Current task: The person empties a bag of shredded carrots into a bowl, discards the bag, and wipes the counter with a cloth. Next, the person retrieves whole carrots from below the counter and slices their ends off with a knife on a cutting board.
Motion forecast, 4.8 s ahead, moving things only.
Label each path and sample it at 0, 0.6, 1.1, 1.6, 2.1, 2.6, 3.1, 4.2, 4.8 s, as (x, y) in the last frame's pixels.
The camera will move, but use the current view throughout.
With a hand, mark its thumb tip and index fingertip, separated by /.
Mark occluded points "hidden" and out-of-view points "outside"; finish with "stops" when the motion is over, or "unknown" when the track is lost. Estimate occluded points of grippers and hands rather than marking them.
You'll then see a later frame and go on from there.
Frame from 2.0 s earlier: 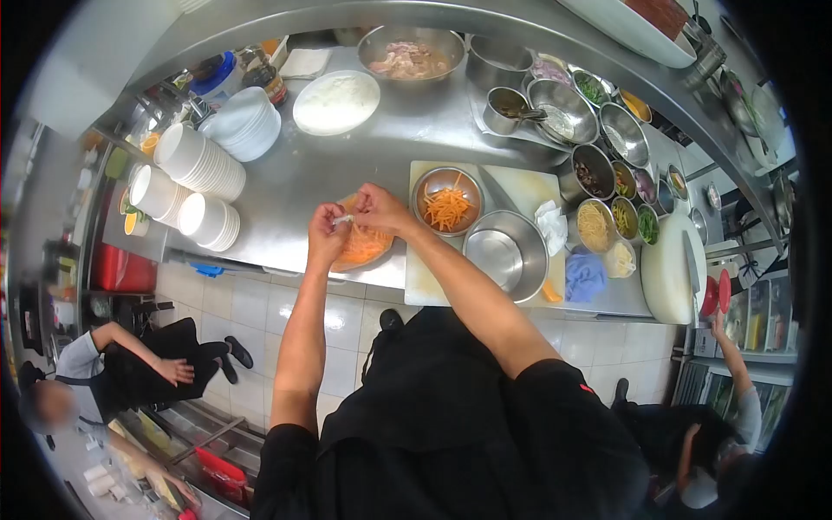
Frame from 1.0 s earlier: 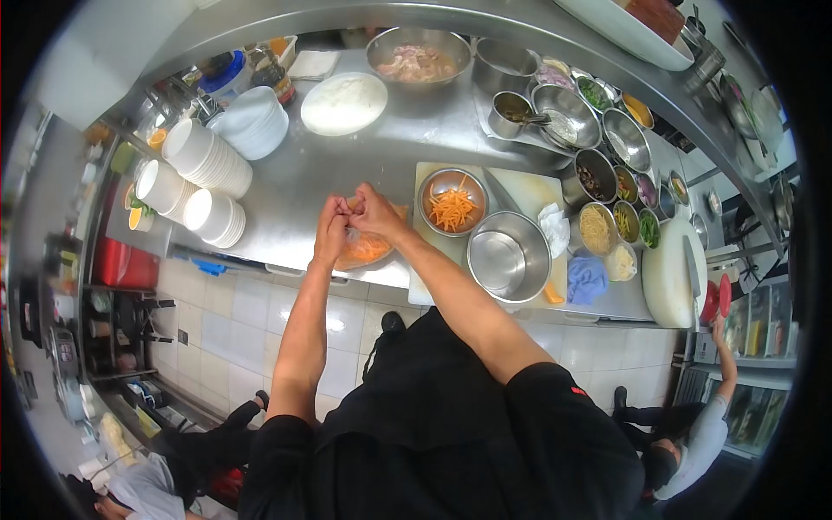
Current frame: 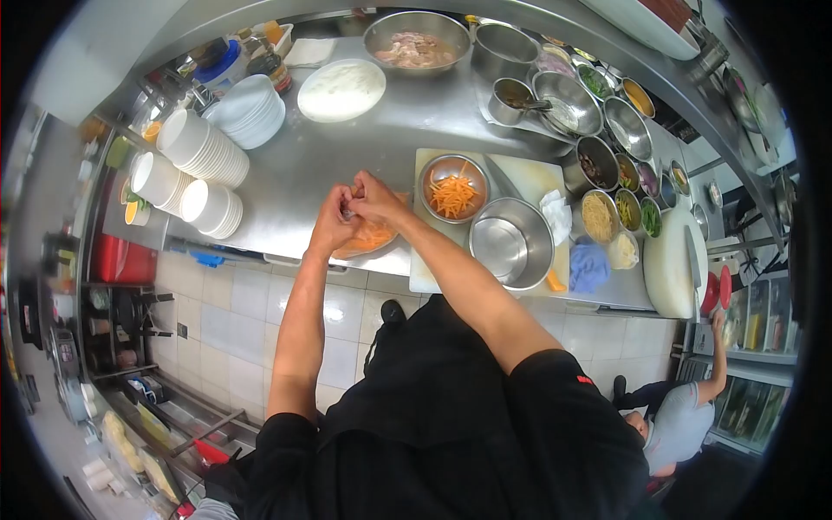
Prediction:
clear plastic carrot bag: (369, 231) (366, 231) (368, 230) (378, 151) (491, 116) (518, 137) (545, 198) (589, 203) (578, 212)
left hand: (357, 213)/(355, 195) (354, 211)/(352, 193) (355, 207)/(352, 191) (312, 218)/(356, 216) (459, 143)/(456, 108) (484, 158)/(483, 124) (530, 223)/(513, 172) (574, 233)/(558, 166) (559, 227)/(530, 155)
right hand: (351, 201)/(358, 186) (354, 202)/(359, 201) (359, 203)/(362, 200) (328, 184)/(334, 187) (514, 186)/(513, 184) (565, 220)/(564, 211) (562, 227)/(586, 179) (594, 231)/(616, 190) (592, 228)/(612, 188)

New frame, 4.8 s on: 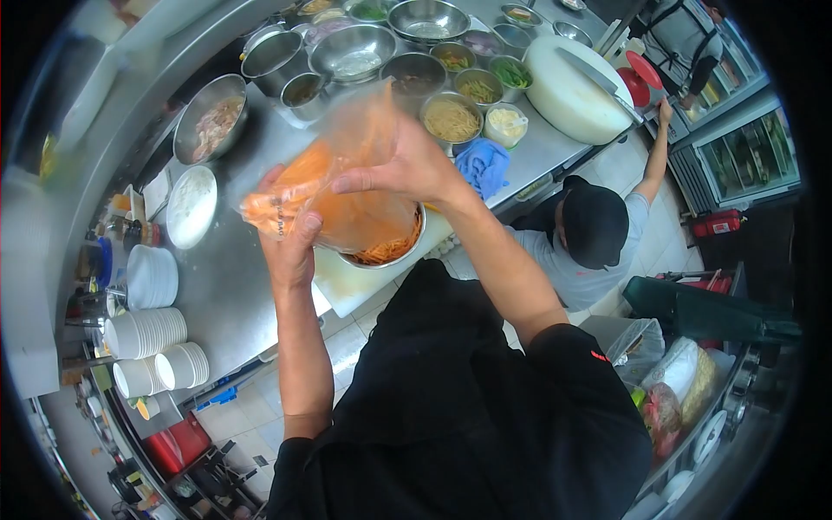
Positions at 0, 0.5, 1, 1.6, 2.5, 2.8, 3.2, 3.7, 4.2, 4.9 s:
clear plastic carrot bag: (331, 175) (336, 186) (339, 178) (334, 168) (332, 164) (330, 149) (329, 153) (329, 137) (315, 174) (325, 179)
left hand: (313, 213)/(276, 165) (259, 211)/(271, 170) (226, 203)/(248, 166) (240, 205)/(239, 186) (196, 189)/(191, 167) (253, 176)/(253, 167) (234, 175)/(239, 167) (230, 178)/(238, 168) (238, 179)/(240, 159) (302, 157)/(309, 157)
right hand: (338, 185)/(337, 123) (367, 146)/(360, 117) (396, 99)/(397, 94) (402, 84)/(401, 82) (409, 77)/(407, 75) (334, 173)/(361, 154) (314, 218)/(327, 214) (319, 209)/(334, 207) (326, 126)/(327, 116) (325, 177)/(338, 164)

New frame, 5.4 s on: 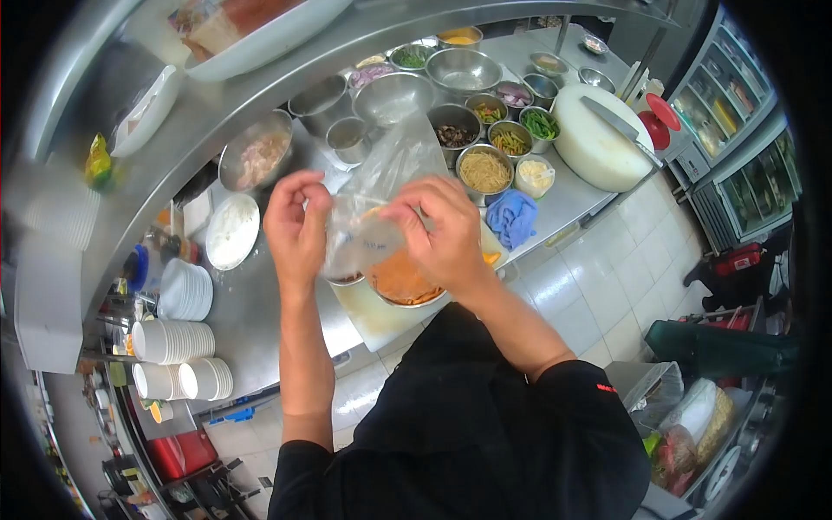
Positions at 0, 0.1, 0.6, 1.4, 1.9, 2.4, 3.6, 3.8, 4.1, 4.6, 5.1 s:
clear plastic carrot bag: (374, 195) (372, 196) (375, 205) (376, 278) (325, 225) (215, 336) (366, 342) (443, 367) (561, 357) (558, 225) (568, 215)
deep steel bowl: (407, 269) (407, 269) (407, 269) (407, 269) (407, 269) (419, 249) (640, 257) (634, 233) (601, 193) (591, 183) (591, 183)
small steel bowl with carrot shreds: (343, 270) (343, 270) (343, 270) (343, 270) (343, 270) (343, 270) (422, 244) (547, 256) (609, 255) (585, 183) (587, 172)
left hand: (326, 182)/(320, 169) (331, 188)/(321, 173) (334, 177)/(327, 163) (424, 273)/(414, 250) (414, 250)/(391, 228) (279, 350)/(270, 340) (342, 266)/(346, 267) (425, 310)/(416, 315) (547, 310)/(525, 306) (556, 190)/(550, 194) (570, 175)/(565, 180)
right hand: (390, 201)/(398, 201) (390, 214)/(398, 211) (399, 204)/(405, 198) (413, 264)/(410, 232) (392, 237)/(381, 221) (444, 239)/(446, 234) (648, 275)/(648, 284) (638, 249)/(636, 253) (605, 202)/(604, 206) (605, 198)/(604, 202) (611, 258)/(609, 266)

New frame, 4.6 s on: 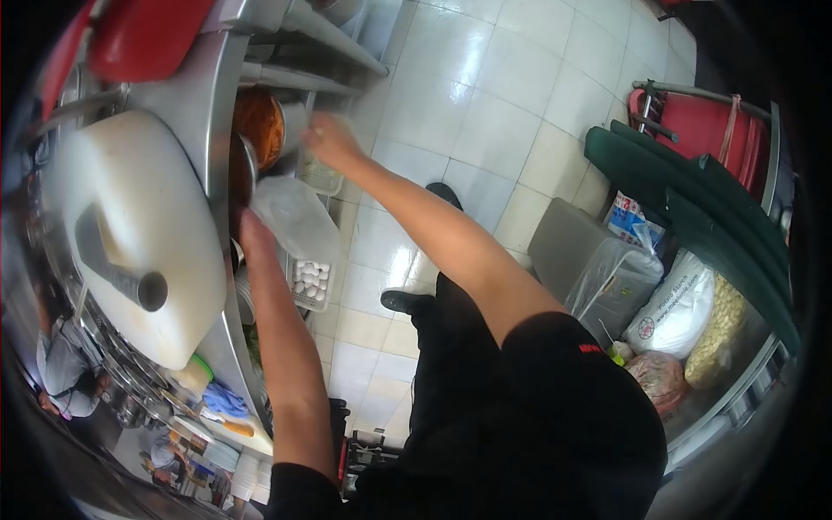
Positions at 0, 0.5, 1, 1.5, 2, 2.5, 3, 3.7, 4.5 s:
clear plastic carrot bag: (294, 218) (290, 194) (439, 279) (586, 318) hidden hidden hidden hidden hidden
small steel bowl with carrot shreds: (242, 175) (236, 132) (234, 127) (234, 127) hidden hidden hidden hidden hidden
blue cloth: (225, 400) (225, 400) (225, 400) (225, 400) (225, 400) (225, 400) (225, 400) (225, 400) (226, 436)
left hand: (243, 192)/(250, 187) (232, 148)/(244, 144) (420, 265)/(416, 250) (379, 397)/(373, 389) (409, 426)/(406, 415) (428, 424)/(423, 413) (418, 415)/(414, 408) (410, 426)/(412, 422) (363, 431)/(366, 426)
right hand: (302, 128)/(313, 125) (411, 182)/(421, 188) (447, 259)/(442, 247) (576, 333)/(590, 324) (549, 337)/(562, 321) (497, 317)/(493, 301) (437, 362)/(436, 346) (337, 419)/(326, 413) (219, 437)/(208, 434)

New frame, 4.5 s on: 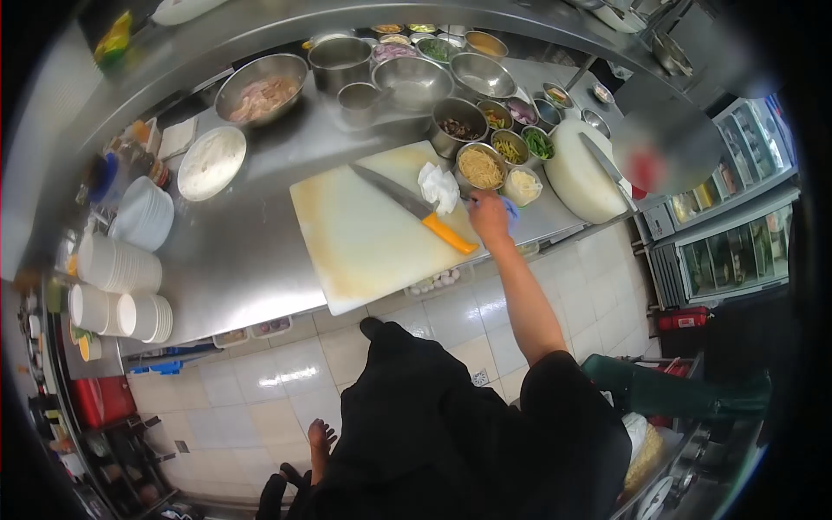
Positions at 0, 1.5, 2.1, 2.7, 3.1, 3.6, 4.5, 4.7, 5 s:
blue cloth: (504, 212) (512, 223) outside (81, 145) (78, 143) (496, 6) outside outside outside
small white dish with pork pieces: (189, 8) (189, 8) (189, 8) (189, 8) (189, 8) outside (79, 208) (78, 238) (227, 16)
left hand: (322, 416)/(324, 416) (290, 396)/(286, 390) (291, 388)/(286, 381) (312, 417)/(309, 418) (201, 317)/(206, 304) (173, 5)/(183, 15) (41, 254)/(71, 207) (36, 281)/(67, 222) (114, 73)/(177, 52)
right hand: (471, 202)/(471, 188) (516, 218)/(527, 215) (173, 42)/(199, 10) (50, 164)/(66, 132) (82, 154)/(63, 138) outside outside outside outside

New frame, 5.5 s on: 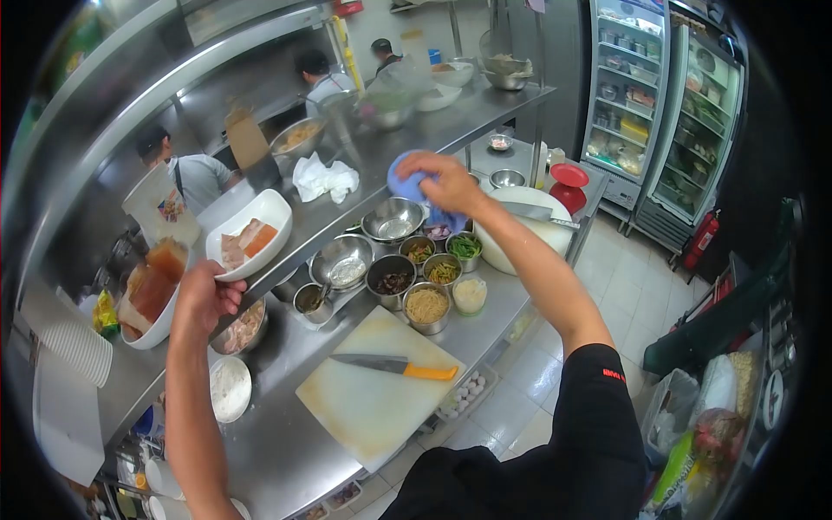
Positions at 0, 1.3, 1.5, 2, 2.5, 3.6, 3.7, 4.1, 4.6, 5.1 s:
blue cloth: (419, 182) (303, 344) (283, 375) (336, 475) (291, 439) (287, 506) (301, 482) (259, 500) (246, 437) (303, 434)
left hand: (217, 263)/(232, 268) outside outside outside outside outside outside outside outside outside
right hand: (424, 181)/(405, 175) (287, 354)/(288, 340) (277, 389)/(269, 373) (347, 483)/(332, 476) (290, 416)/(290, 396) (313, 501)/(289, 499) (314, 476)/(296, 464) (268, 513)/(256, 510) (244, 446)/(241, 435) (291, 423)/(304, 412)

